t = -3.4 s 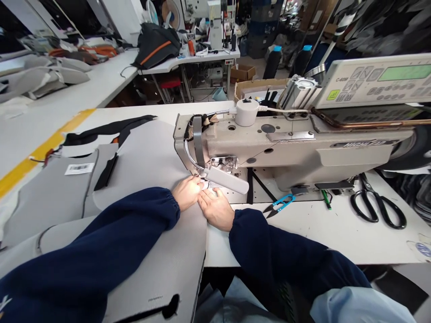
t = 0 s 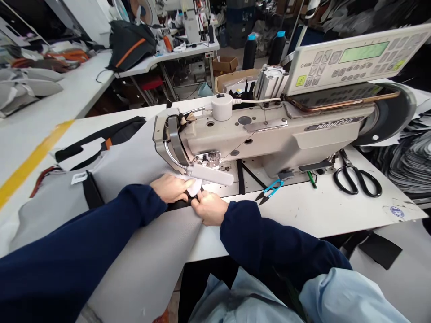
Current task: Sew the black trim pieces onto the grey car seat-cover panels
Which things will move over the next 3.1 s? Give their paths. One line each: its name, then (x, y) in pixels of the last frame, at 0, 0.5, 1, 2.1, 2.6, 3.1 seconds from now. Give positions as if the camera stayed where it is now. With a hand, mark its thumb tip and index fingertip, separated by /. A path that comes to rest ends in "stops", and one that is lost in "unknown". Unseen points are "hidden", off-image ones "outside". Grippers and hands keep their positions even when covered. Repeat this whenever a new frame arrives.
right hand: (201, 213)/(198, 205) (198, 206)/(199, 202) (198, 207)/(193, 197) (195, 212)/(191, 200) (193, 207)/(189, 198) (192, 205)/(187, 196)

